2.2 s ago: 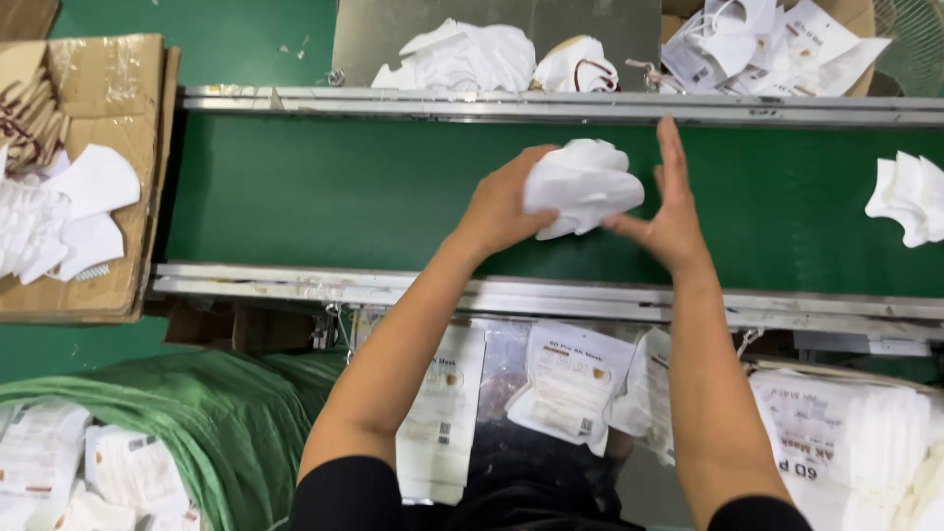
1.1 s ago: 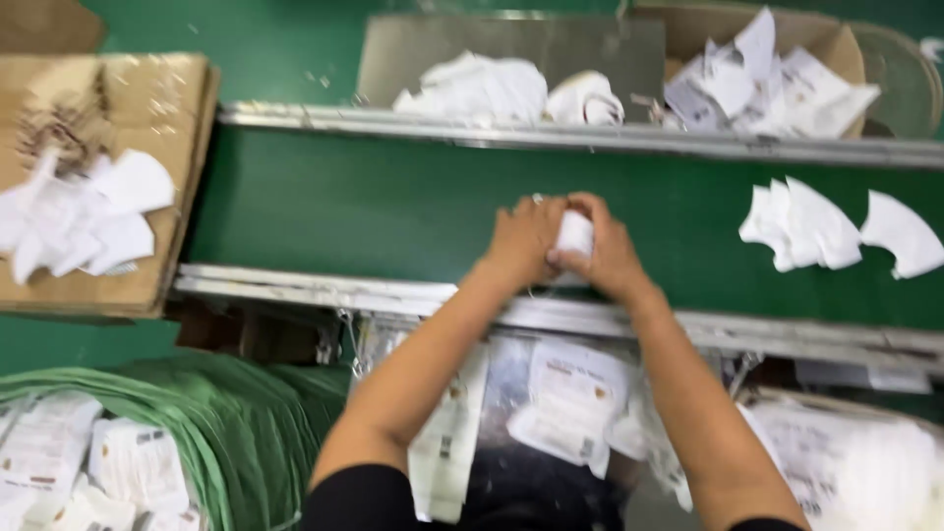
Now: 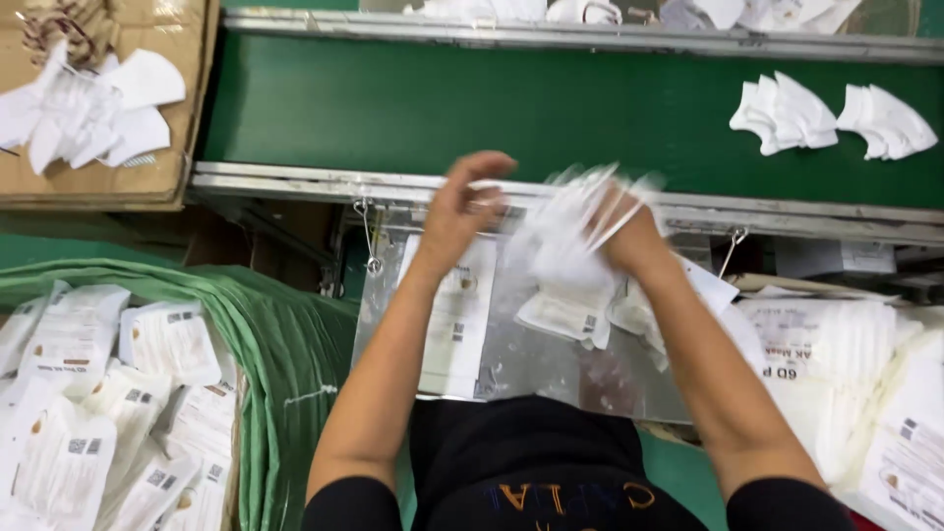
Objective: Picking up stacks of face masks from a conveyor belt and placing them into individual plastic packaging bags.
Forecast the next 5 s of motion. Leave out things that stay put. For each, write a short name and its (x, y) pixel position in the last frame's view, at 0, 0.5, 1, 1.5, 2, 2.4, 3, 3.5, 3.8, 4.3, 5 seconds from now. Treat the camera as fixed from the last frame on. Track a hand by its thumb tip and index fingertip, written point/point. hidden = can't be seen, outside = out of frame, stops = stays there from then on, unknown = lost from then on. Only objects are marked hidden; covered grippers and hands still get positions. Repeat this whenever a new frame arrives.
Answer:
stack of white face masks: (575, 229) (515, 328) (584, 256) (547, 267) (585, 283) (564, 217) (563, 234) (559, 271) (559, 291) hidden hidden
printed plastic mask bag: (454, 317) (454, 317) (440, 308) (528, 331) (501, 320) (530, 292) (535, 307) (545, 313) (558, 309) (541, 312) (603, 288)
left hand: (489, 174)/(490, 150) (492, 341)/(494, 307) (437, 257)/(434, 254) (512, 306)/(506, 288) (519, 270)/(520, 261) (545, 296)/(552, 288) (546, 264)/(528, 207) (554, 292)/(535, 254) (564, 300)/(558, 275) (527, 263)/(523, 261) (574, 237)/(560, 213)
right hand: (585, 220)/(587, 212) (505, 358)/(519, 306) (595, 263)/(604, 232) (539, 298)/(541, 251) (598, 264)/(598, 226) (578, 251)/(563, 215) (591, 282)/(565, 243) (580, 312)/(569, 299) (586, 317)/(561, 295) (521, 278)/(521, 263) (746, 150)/(789, 134)

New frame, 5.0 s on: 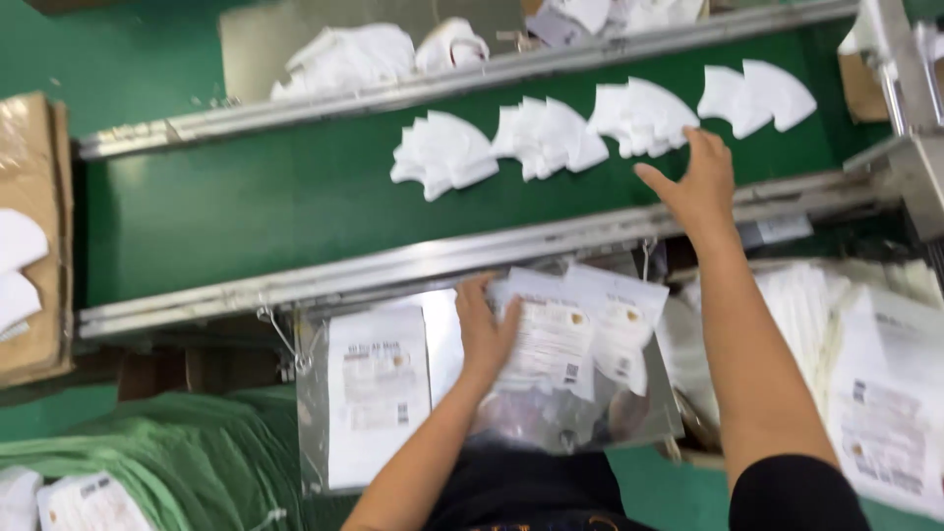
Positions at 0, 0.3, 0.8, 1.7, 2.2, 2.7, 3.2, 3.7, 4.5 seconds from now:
printed plastic mask bag: (546, 336) (556, 320) stops
stack of white face masks: (443, 153) (443, 153) (451, 122) (487, 174) (446, 186) (486, 161) (484, 189) (494, 102) (445, 183)
stack of white face masks: (643, 117) (587, 93) hidden hidden hidden hidden hidden hidden hidden
stack of white face masks: (755, 97) (755, 97) (755, 97) (701, 100) (640, 113) hidden hidden hidden hidden
left hand: (504, 292)/(484, 273) (415, 168)/(400, 163) (380, 100)/(394, 146) (467, 177)/(461, 171) (429, 188)/(421, 183) (478, 170)/(457, 124) (486, 213)/(463, 160) (392, 192)/(374, 177) (453, 216)/(444, 155)
right hand: (643, 165)/(677, 141) (592, 120)/(601, 101) (447, 172)/(453, 119) (716, 128)/(733, 101) (628, 135)/(641, 105) (513, 183)/(540, 92) (485, 180)/(488, 151) (508, 125)/(505, 117) (447, 217)/(452, 162)

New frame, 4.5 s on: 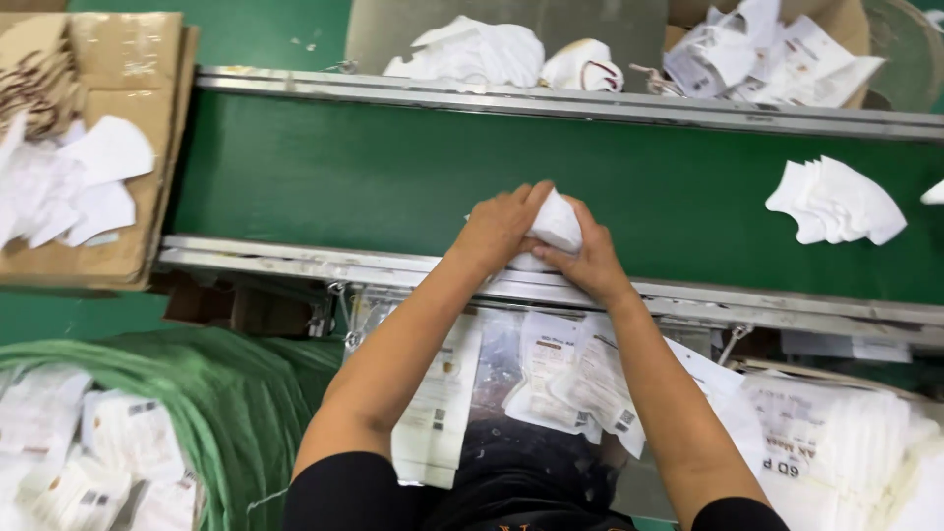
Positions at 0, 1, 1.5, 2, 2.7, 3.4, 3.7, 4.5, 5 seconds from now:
stack of white face masks: (552, 226) (519, 375) (574, 408) (563, 339) (577, 379) (567, 408) hidden hidden hidden
printed plastic mask bag: (438, 401) (489, 444) (476, 389) (556, 402) (553, 429) (561, 468) (567, 489) (586, 442) (540, 366)
left hand: (535, 250)/(546, 186) (494, 425)/(485, 396) (490, 406)/(491, 399) (557, 439)/(558, 427) (562, 448)/(547, 380) (577, 448)/(560, 397) (577, 449)/(560, 424) (547, 409)/(542, 407) (493, 308)/(489, 315)
right hand: (533, 252)/(554, 197) (506, 411)/(508, 353) (576, 431)/(581, 392) (559, 372)/(559, 335) (585, 428)/(566, 375) (584, 445)/(570, 425) (587, 454)/(562, 429) (542, 425)/(551, 399) (629, 473)/(627, 469)

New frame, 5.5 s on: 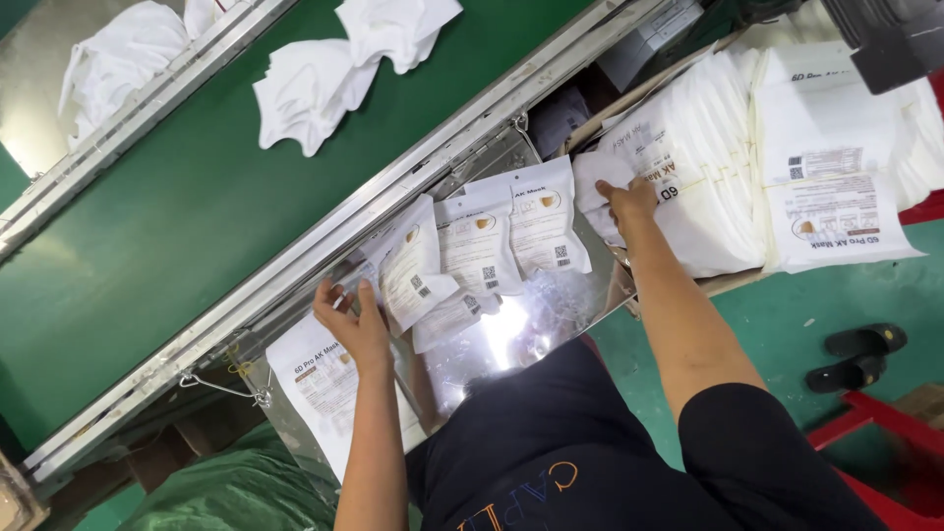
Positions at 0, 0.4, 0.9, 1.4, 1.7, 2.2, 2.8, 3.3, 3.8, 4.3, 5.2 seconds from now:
stack of white face masks: (597, 184) (603, 211) (442, 275) (419, 273) (459, 291) (431, 290) (419, 298) (404, 274) (226, 188) (237, 189) (260, 174)
single white face mask: hidden hidden (609, 193) (656, 148) (473, 246) hidden hidden hidden hidden hidden hidden
single white face mask: hidden hidden hidden hidden hidden (622, 194) (684, 184) hidden hidden hidden hidden
stack of white face masks: (310, 93) (310, 93) (310, 93) (310, 93) (310, 93) (310, 93) (310, 93) (310, 93) (248, 198) (262, 196) hidden
stack of white face masks: (395, 27) (395, 27) (395, 27) (395, 27) (395, 27) (395, 27) (395, 27) (395, 27) (395, 27) (178, 141) hidden
stack of white face masks: hidden hidden hidden hidden hidden hidden (396, 33) (396, 33) (375, 28) (307, 109) hidden
left hand: (364, 285)/(326, 279) (475, 266)/(451, 223) (423, 267)/(424, 248) (401, 261)/(421, 242) (428, 277)/(434, 253) (406, 277)/(413, 265) (399, 281)/(402, 265) (389, 256)/(389, 249) (209, 170)/(165, 169) (243, 184)/(215, 190) (302, 185)/(262, 151)
right hand: (600, 183)/(629, 185) (620, 230)/(621, 215) (620, 208)/(647, 189) (686, 167)/(692, 164) (513, 261)/(510, 248) (629, 209)/(653, 189) (710, 185)/(714, 187) (472, 205)/(471, 191) (376, 42)/(379, 32) (324, 129)/(317, 113) (279, 196)/(231, 139)

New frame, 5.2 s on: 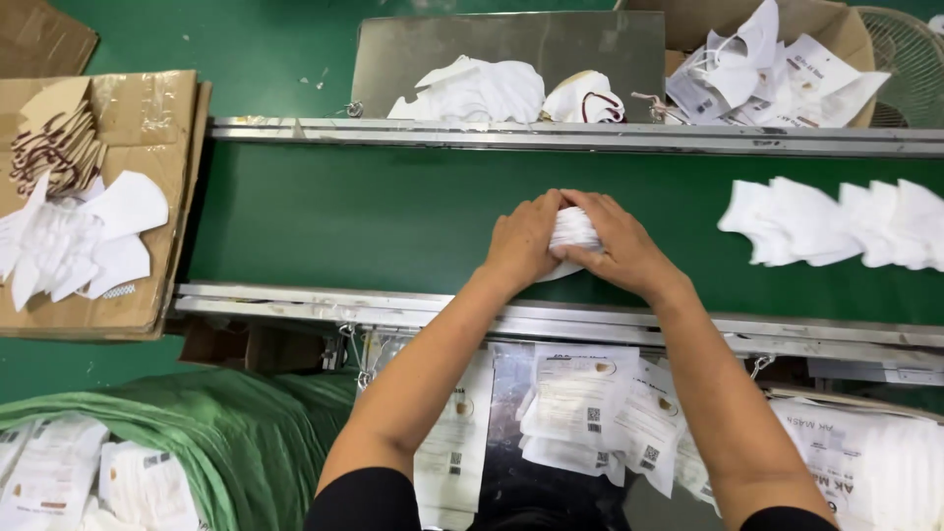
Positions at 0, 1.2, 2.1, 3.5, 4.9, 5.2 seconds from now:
stack of white face masks: (572, 236) (536, 241) (559, 345) (513, 363) hidden hidden
printed plastic mask bag: (454, 440) (454, 440) (495, 404) (459, 410) (549, 451) (557, 459)
left hand: (564, 252)/(560, 208) (523, 266)/(533, 196) (487, 431)/(490, 417) (532, 441)/(531, 435) (540, 437)/(536, 419) (552, 423)/(549, 420)
right hand: (559, 255)/(563, 192) (516, 271)/(530, 202) (566, 357)/(563, 323) (519, 384)/(538, 342) (566, 455)/(555, 435) (586, 458)/(585, 418)

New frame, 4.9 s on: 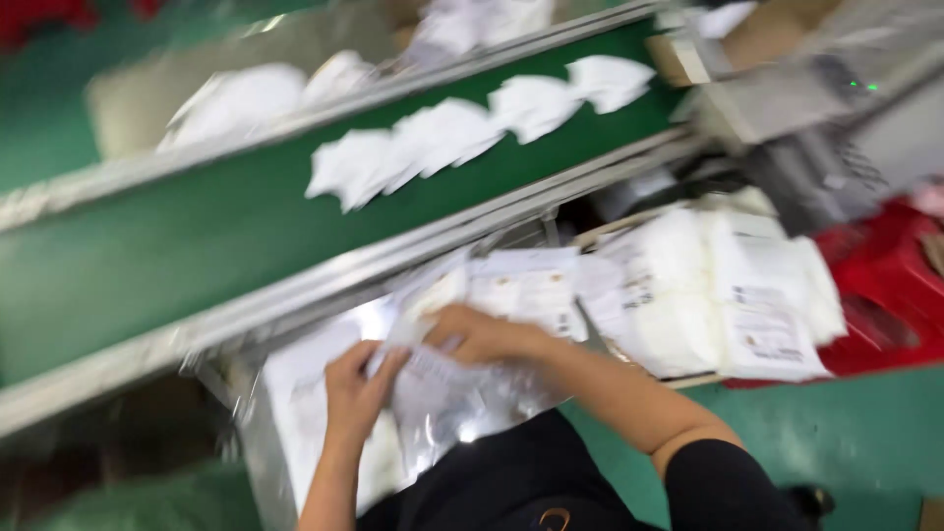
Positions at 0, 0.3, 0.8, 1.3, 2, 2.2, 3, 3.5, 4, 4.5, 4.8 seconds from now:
printed plastic mask bag: (505, 298) (505, 298) (505, 298) (519, 268) hidden hidden hidden hidden hidden hidden hidden
filled printed mask bag: (543, 292) (543, 292) (543, 292) (555, 258) hidden hidden hidden hidden hidden hidden hidden
printed plastic mask bag: (428, 369) (425, 362) (419, 376) (454, 287) outside outside hidden hidden hidden hidden hidden
stack of white face masks: (357, 165) (357, 165) (357, 165) (357, 165) (357, 165) (357, 165) (357, 165) (240, 272) (317, 246) (411, 220) (430, 217)
stack of white face masks: (534, 106) (534, 106) (534, 106) (534, 106) (534, 106) (534, 106) (534, 106) (351, 176) hidden hidden hidden
stack of white face masks: (609, 81) (609, 81) (609, 81) (609, 81) (609, 81) (609, 81) (609, 81) (609, 81) (609, 81) (413, 173) hidden
left hand: (406, 355)/(400, 345) (404, 335)/(404, 336) (366, 335)/(365, 334) (443, 290)/(420, 301) outside outside outside (243, 258)/(171, 272) (300, 237)/(303, 237) (385, 195)/(394, 204) (418, 240)/(386, 172)
right hand: (439, 361)/(425, 352) (432, 341)/(421, 313) (502, 382)/(508, 388) (533, 290)/(545, 256) outside outside (493, 247)/(502, 220) (359, 194)/(364, 185) (329, 284)/(316, 231) (430, 211)/(435, 192) (437, 237)/(441, 140)

